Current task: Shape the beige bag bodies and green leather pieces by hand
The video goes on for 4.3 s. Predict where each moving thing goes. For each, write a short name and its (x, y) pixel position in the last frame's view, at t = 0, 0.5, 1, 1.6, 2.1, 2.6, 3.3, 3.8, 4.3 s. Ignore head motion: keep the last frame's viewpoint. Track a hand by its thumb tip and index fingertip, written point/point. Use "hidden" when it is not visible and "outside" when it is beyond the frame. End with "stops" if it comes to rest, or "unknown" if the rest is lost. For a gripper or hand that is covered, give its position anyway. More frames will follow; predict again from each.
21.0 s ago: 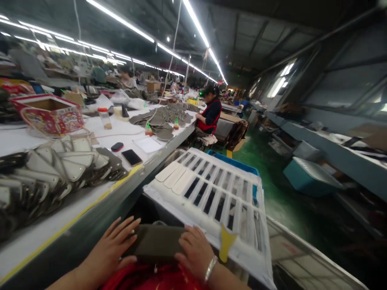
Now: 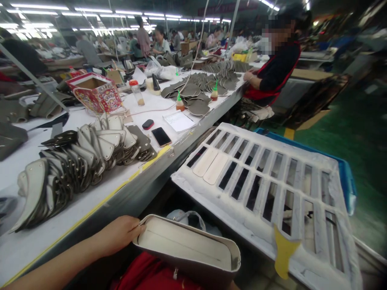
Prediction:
green bag body with beige lining: (186, 262) (181, 258) (175, 254) (186, 258) (174, 256) (184, 256) stops
beige rounded insert strip: (186, 243) (181, 245) (176, 247) (186, 250) (175, 248) (184, 248) stops

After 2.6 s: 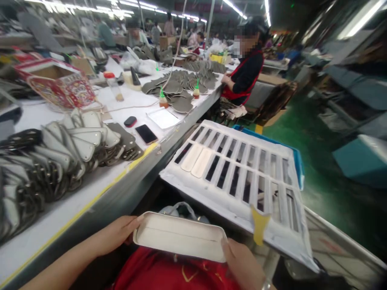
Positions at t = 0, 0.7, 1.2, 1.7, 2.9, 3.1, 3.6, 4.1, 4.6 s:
green bag body with beige lining: (180, 243) (181, 245) (181, 246) (182, 245) (171, 247) (169, 243) stops
beige rounded insert strip: (180, 237) (181, 238) (181, 238) (182, 238) (171, 240) (168, 235) stops
right hand: (221, 240)/(219, 253) (223, 247)/(221, 253) (225, 241)/(221, 255) (224, 243)/(221, 254) (223, 243)/(225, 257) stops

